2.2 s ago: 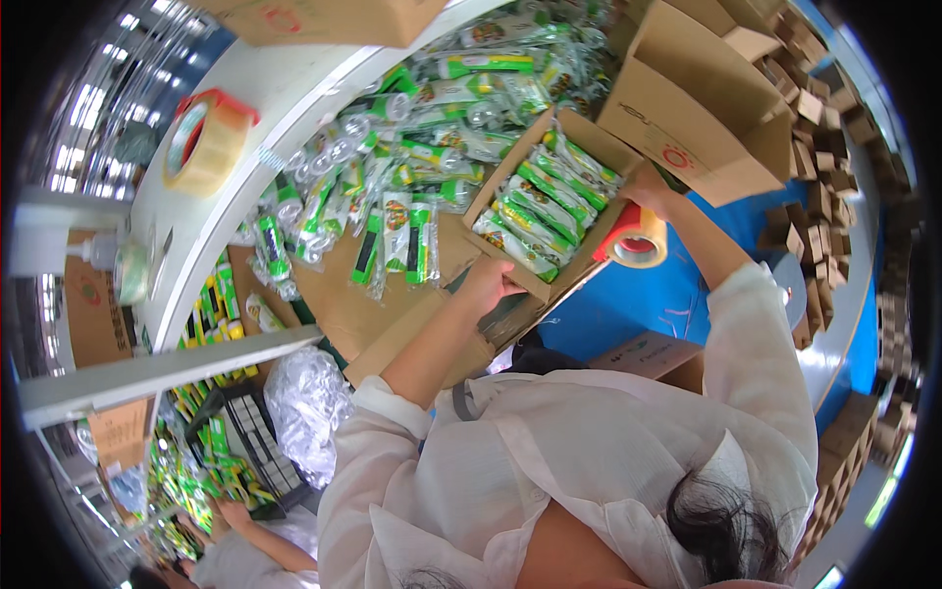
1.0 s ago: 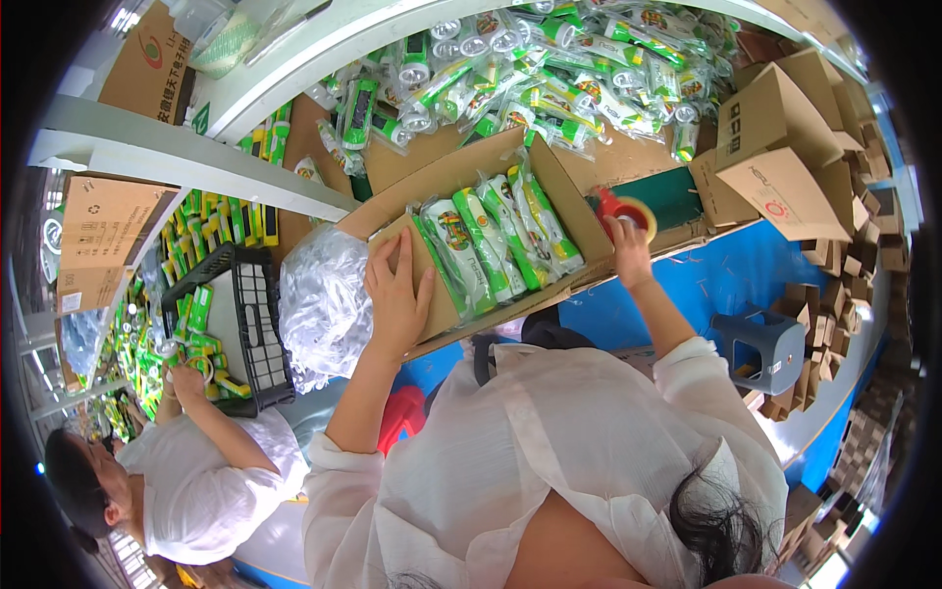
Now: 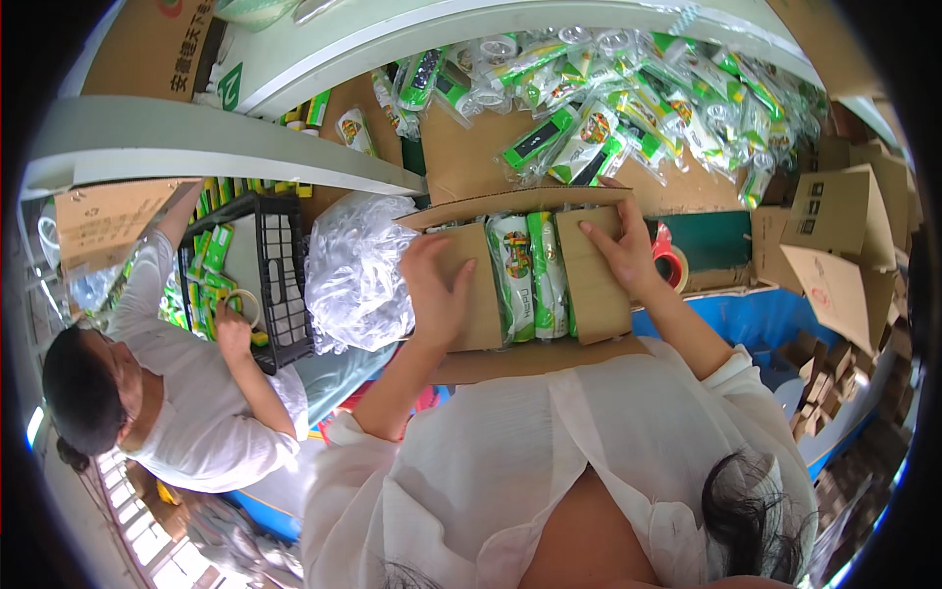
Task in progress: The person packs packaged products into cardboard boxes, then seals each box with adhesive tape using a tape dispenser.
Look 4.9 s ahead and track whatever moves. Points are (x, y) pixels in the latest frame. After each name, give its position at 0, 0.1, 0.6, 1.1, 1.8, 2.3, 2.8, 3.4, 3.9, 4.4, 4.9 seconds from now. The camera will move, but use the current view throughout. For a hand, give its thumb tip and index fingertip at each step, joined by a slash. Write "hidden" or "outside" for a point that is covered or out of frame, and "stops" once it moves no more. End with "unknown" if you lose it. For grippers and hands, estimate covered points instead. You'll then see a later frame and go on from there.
red tape dispenser: (667, 262) (667, 262) (667, 262) (667, 262) (667, 262) (667, 262) (667, 262) (669, 247) (584, 282) (571, 277) (539, 285)
left hand: (477, 275)/(466, 240) (457, 254)/(397, 225) (498, 206)/(491, 182) (508, 226)/(504, 203) (538, 256)/(545, 222) (537, 260)/(544, 227) (523, 262)/(522, 225) (529, 263)/(523, 227) (532, 267)/(525, 222) (491, 270)/(498, 274) (442, 293)/(444, 300)
right hand: (583, 227)/(605, 184) (586, 227)/(591, 201) (638, 249)/(594, 239) (574, 203)/(571, 162) (555, 266)/(570, 268) (547, 253)/(571, 210) (555, 247)/(566, 222) (660, 254)/(671, 251) (612, 289)/(604, 275) (601, 279)/(601, 274) (567, 286)/(572, 275)

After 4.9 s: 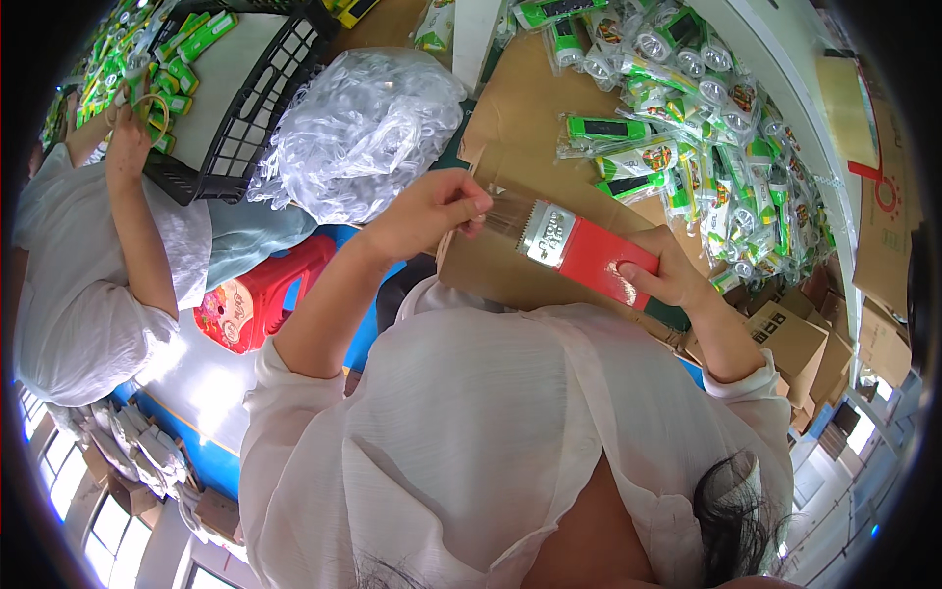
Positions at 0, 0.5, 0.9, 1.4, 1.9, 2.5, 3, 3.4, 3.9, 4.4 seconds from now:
cardboard box of green packaged flashlights: (545, 236) (545, 236) (545, 236) (555, 233) (557, 248) (569, 256) (588, 253) (578, 253) (545, 236) (652, 312)
red tape dispenser: (592, 255) (611, 264) (610, 261) (604, 265) (613, 276) (694, 315) (664, 301) (645, 270) (651, 285) (651, 285)
left hand: (487, 203)/(480, 211) (439, 193)/(442, 198) (465, 197)/(462, 202) (469, 170)/(475, 136) (565, 208)/(583, 191) (550, 201)/(570, 185) (574, 204)/(583, 178) (551, 182)/(561, 161) (418, 147)/(456, 149) (562, 114)/(573, 104)
right hand: (618, 272)/(615, 264) (640, 277)/(639, 273) (639, 275)/(643, 273) (634, 269)/(636, 268) (641, 289)/(646, 279) (707, 326)/(713, 324) (633, 298)/(650, 303) (628, 267)/(646, 264) (649, 232)/(628, 201) (775, 470)/(783, 475)

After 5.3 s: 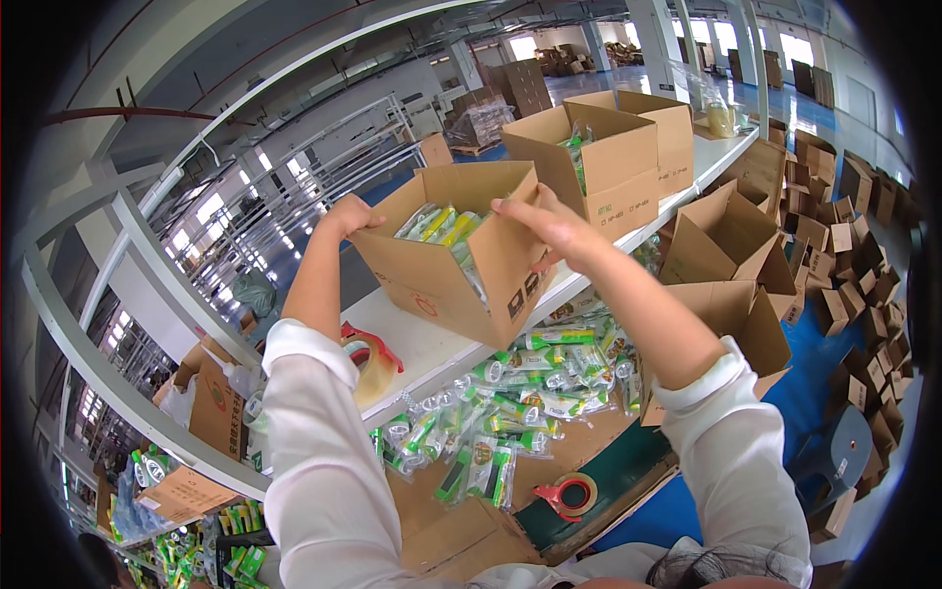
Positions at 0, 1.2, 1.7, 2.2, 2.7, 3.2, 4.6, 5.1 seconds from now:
cardboard box of yellow and green packaged flashlights: (453, 250) (432, 546) (452, 547) (449, 549) (448, 555) (440, 553) (460, 560) (438, 552)
left hand: (384, 219)/(371, 224) outside (395, 573)/(378, 570) (390, 570)/(367, 543) (399, 572)/(376, 538) (376, 560)/(335, 535) (413, 530)/(404, 514) (403, 530)/(393, 514)
right hand: (502, 194)/(532, 185) (493, 490)/(478, 452) (521, 554)/(511, 539) (461, 534)/(466, 521) (454, 521)/(443, 503) (456, 521)/(436, 485) (456, 505)/(404, 495) (408, 550)/(410, 531)

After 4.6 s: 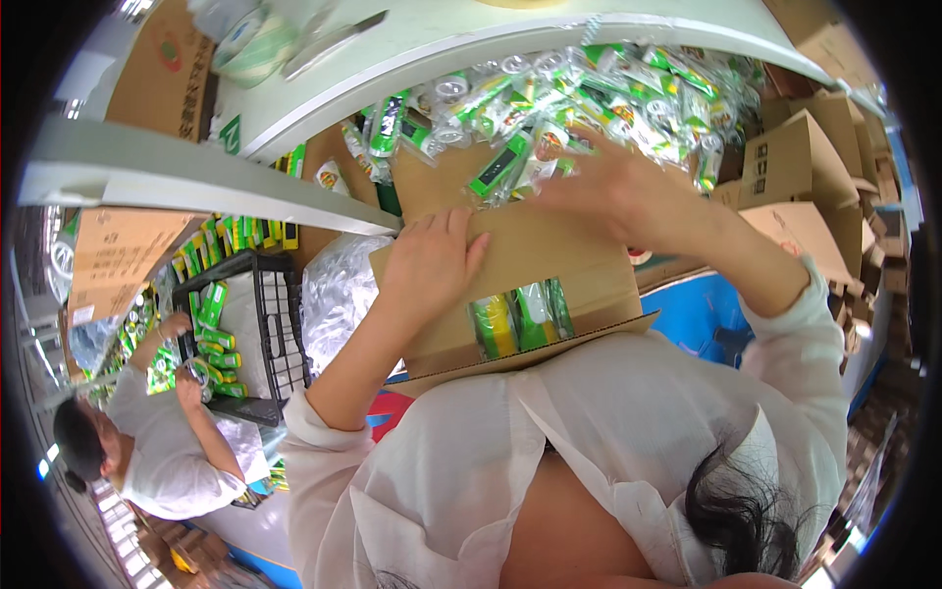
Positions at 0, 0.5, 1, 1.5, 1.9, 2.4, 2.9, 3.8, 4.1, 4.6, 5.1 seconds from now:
red tape dispenser: (636, 253) (636, 253) (636, 253) (636, 253) (636, 253) (636, 253) (636, 253) (640, 270) (536, 285) (526, 285) (577, 262)
cardboard box of yellow and green packaged flashlights: (512, 292) (486, 277) (503, 266) (501, 264) (515, 277) (501, 281) (485, 285) (507, 289) (503, 284) stops
left hand: (483, 244)/(469, 215) (469, 242)/(455, 214) (480, 252)/(471, 206) (482, 261)/(465, 205) (485, 256)/(476, 203) (497, 261)/(478, 208) (495, 268)/(469, 214) (511, 267)/(475, 213) (482, 275)/(457, 217) (454, 299)/(448, 312) (364, 284)/(357, 306)
right hand: (585, 219)/(522, 185) (565, 299)/(563, 260) (516, 262)/(543, 270) (642, 219)/(645, 193) (642, 232)/(606, 184) (550, 242)/(568, 186) (556, 264)/(567, 205) (658, 268)/(642, 249) (562, 291)/(563, 264) (555, 287)/(559, 259) (600, 259)/(630, 234)

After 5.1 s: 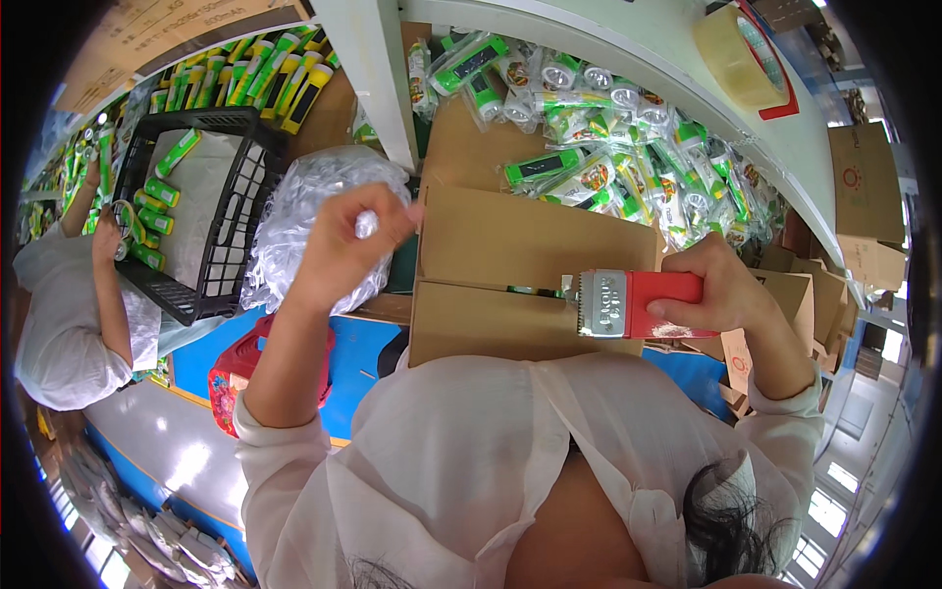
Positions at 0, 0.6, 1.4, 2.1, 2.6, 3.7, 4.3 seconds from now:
red tape dispenser: (643, 305) (664, 312) (669, 300) (656, 306) (651, 308) (679, 317) (705, 323)
cardboard box of yellow and green packaged flashlights: (530, 280) (530, 280) (530, 280) (530, 280) (534, 276) (563, 278) (600, 295)
left hand: (413, 214)/(388, 234) (594, 293)/(599, 290) (425, 262)/(419, 263) (418, 257)/(422, 263) (423, 288)/(418, 226) (561, 221)/(569, 211) (564, 253)/(556, 208)
right hand: (659, 311)/(685, 303) (678, 321)/(696, 305) (685, 320)/(689, 296) (671, 320)/(692, 301) (664, 324)/(678, 301) (687, 336)/(693, 316) (708, 336)/(720, 330)

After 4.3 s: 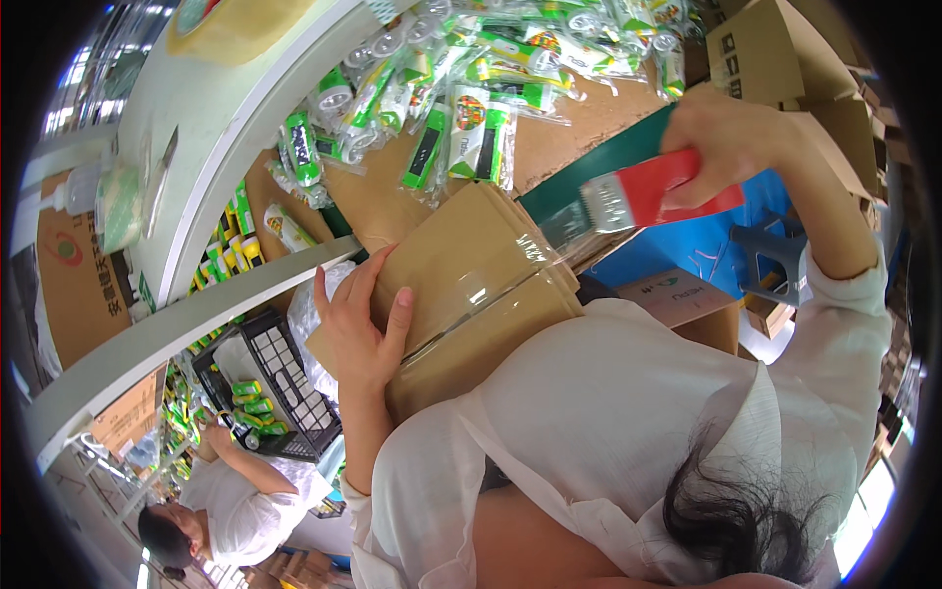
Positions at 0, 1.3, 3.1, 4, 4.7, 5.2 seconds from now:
red tape dispenser: (662, 191) (639, 198) (820, 218) (846, 152) (775, 122) (762, 114)
empty open HEPU cardboard box: (780, 74) (780, 74) (355, 138) hidden hidden hidden
cardboard box of green packaged flashlights: hidden hidden (771, 112) (771, 112) (698, 147) (659, 175)
left hand: (412, 288)/(387, 248) (503, 320)/(483, 239) unknown
right hand: (683, 202)/(701, 173) (522, 197)/(473, 151) (836, 239)/(819, 214) (862, 184)/(843, 156) (769, 142)/(771, 133) (703, 108)/(686, 90)

